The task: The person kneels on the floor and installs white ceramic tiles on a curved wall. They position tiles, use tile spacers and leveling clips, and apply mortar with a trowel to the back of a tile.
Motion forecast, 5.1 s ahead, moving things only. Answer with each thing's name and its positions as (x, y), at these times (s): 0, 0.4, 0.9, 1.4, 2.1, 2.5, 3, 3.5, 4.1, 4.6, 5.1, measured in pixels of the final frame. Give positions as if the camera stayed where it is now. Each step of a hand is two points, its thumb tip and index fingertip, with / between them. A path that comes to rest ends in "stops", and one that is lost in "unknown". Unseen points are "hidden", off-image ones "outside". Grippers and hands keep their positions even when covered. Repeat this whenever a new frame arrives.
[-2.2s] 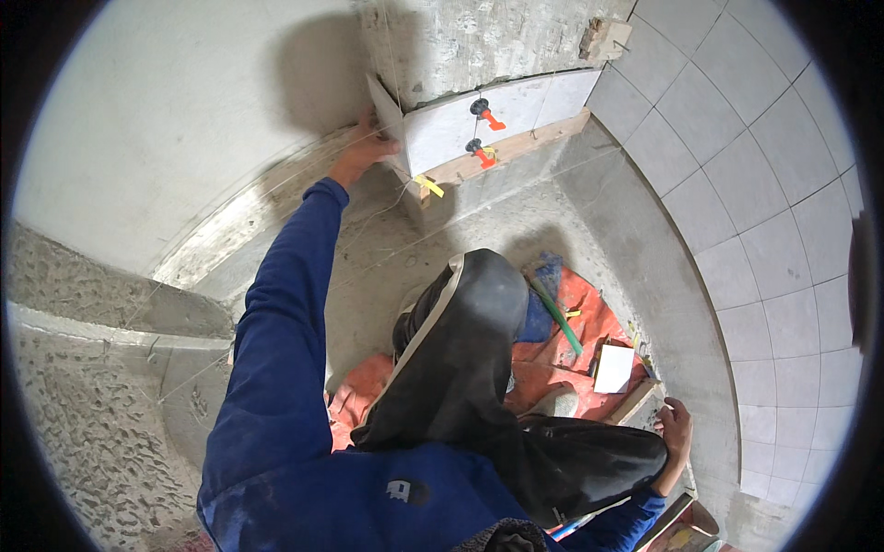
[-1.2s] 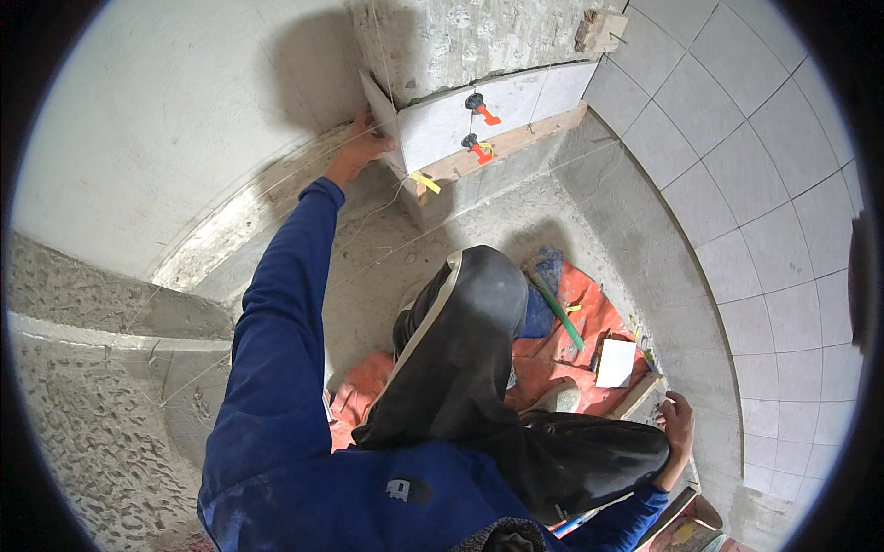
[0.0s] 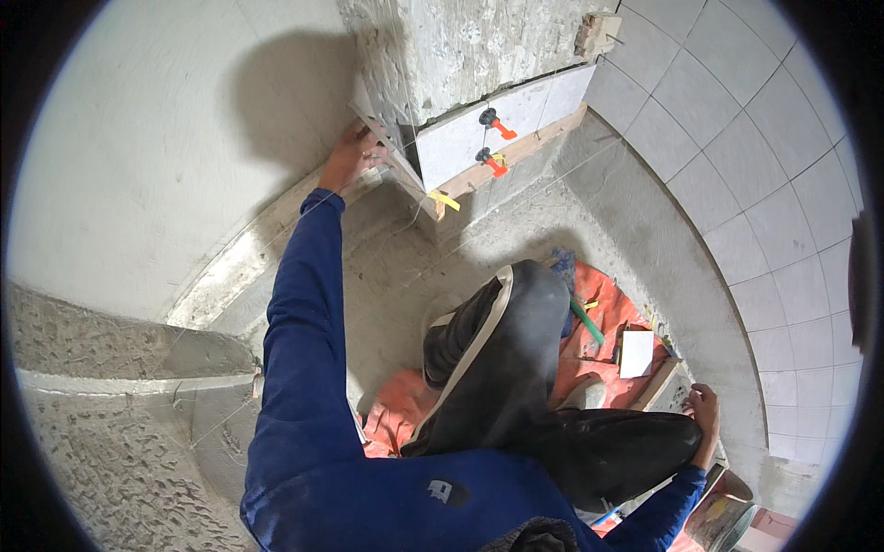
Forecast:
white square ceramic tile with ribbed back: (385, 145) (383, 151) (336, 184) (334, 191) (346, 233) (343, 248) (370, 305) (462, 225) (461, 199) (454, 205) (450, 207)
left hand: (377, 134)/(378, 124) (376, 141)/(375, 132) (321, 169)/(328, 161) (307, 190)/(315, 192) (317, 221)/(313, 220) (306, 252)/(298, 242) (333, 299)/(323, 289) (389, 214)/(401, 192) (427, 223)/(414, 199) (419, 231)/(405, 207) (414, 231)/(400, 207)
right hand: (693, 393)/(692, 386) (694, 395)/(693, 388) (694, 395)/(693, 387) (695, 404)/(694, 396) (702, 405)/(702, 395) (666, 332)/(664, 314) (427, 267)/(423, 261) (514, 232)/(516, 217) (503, 199)/(513, 191) (497, 205)/(500, 192) (492, 208)/(499, 191)

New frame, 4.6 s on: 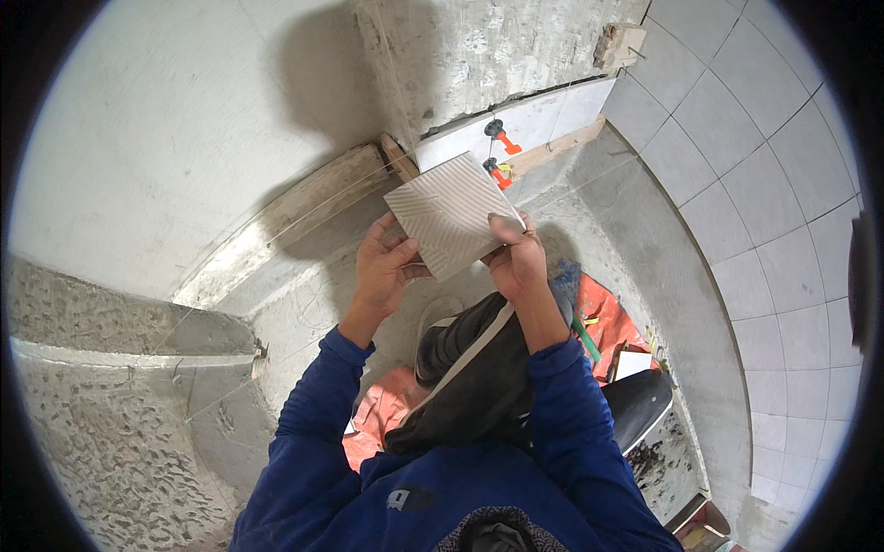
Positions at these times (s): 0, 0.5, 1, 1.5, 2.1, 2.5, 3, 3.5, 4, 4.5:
white square ceramic tile with ribbed back: (453, 215) (450, 217) (449, 217) (450, 217) (448, 217) (502, 263) (653, 421) (633, 389) (614, 341) (617, 373)
left hand: (415, 239)/(405, 213) (411, 239)/(401, 213) (407, 236)/(400, 211) (407, 235)/(401, 213) (404, 237)/(398, 213) (428, 257)/(429, 223) (655, 352)/(669, 380) (646, 385)/(647, 379) (623, 307)/(634, 315) (621, 331)/(646, 361)
right hand: (496, 219)/(503, 204) (491, 222)/(502, 203) (491, 221)/(498, 204) (493, 220)/(499, 202) (493, 221)/(501, 202) (548, 325)/(565, 297) (668, 454)/(675, 439) (652, 521)/(667, 519) (576, 516)/(580, 525) (583, 521)/(589, 522)

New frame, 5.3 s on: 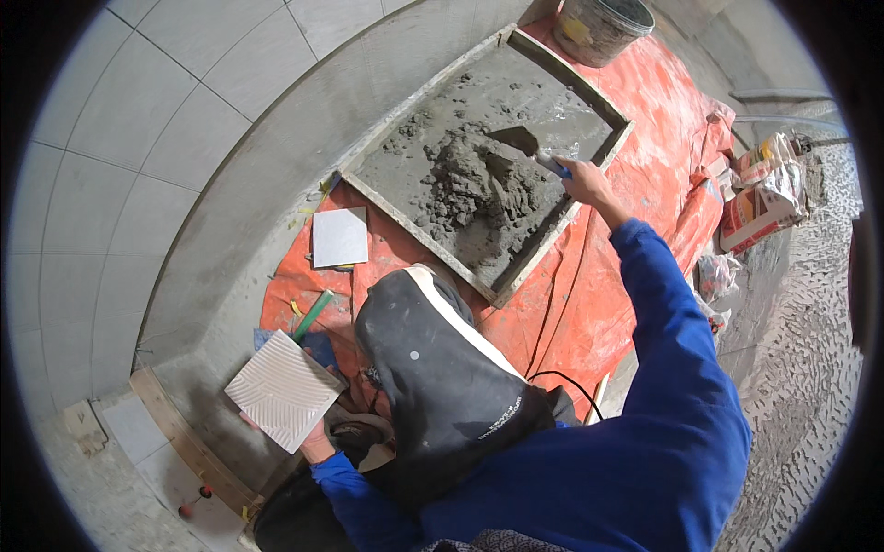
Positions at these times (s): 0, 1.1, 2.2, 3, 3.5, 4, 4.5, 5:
white square ceramic tile with ribbed back: hidden (277, 399) (259, 315) (366, 222) (379, 230) (372, 226) (278, 281) (257, 315)
trowel with blue handle: (540, 157) (554, 193) (520, 197) (490, 196) (454, 220) (553, 216) (528, 145) (531, 204)
right hand: (568, 176)/(554, 156) (569, 215)/(566, 204) (536, 211)/(527, 204) (513, 250)/(509, 215) (483, 234)/(472, 211) (565, 247)/(566, 234) (554, 166)/(543, 146) (557, 221)/(544, 200)

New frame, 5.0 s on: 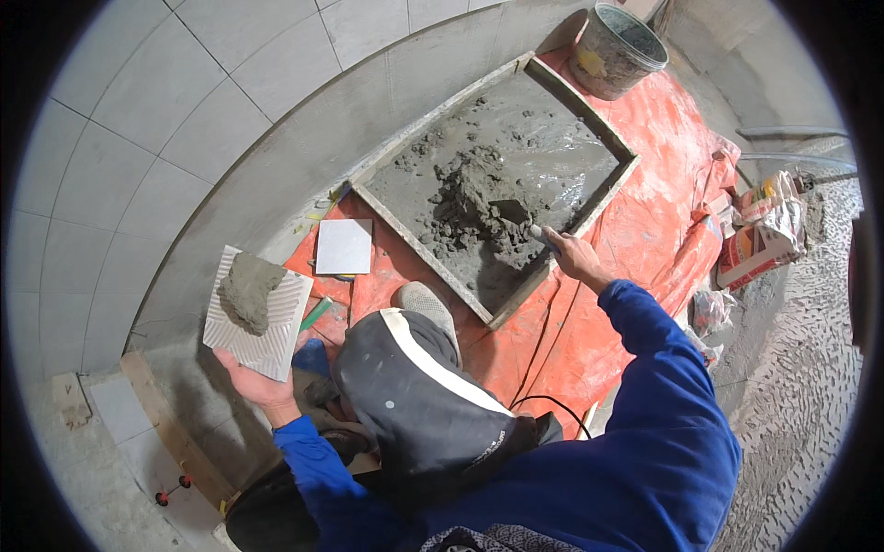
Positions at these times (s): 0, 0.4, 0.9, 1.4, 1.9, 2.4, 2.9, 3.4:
white square ceramic tile with ribbed back: (257, 313) (257, 315) (257, 317) (267, 319) (281, 298) (322, 259) (335, 225) (336, 232)
trowel with blue handle: (533, 230) (542, 223) (528, 218) (537, 220) (522, 213) (529, 215) (442, 229) (419, 262)
right hand: (558, 249)/(546, 228) (560, 249)/(560, 225) (534, 229)/(542, 228) (549, 230)/(553, 239) (533, 221)/(538, 230) (545, 234)/(536, 220) (460, 296)/(465, 251) (441, 303)/(440, 270)

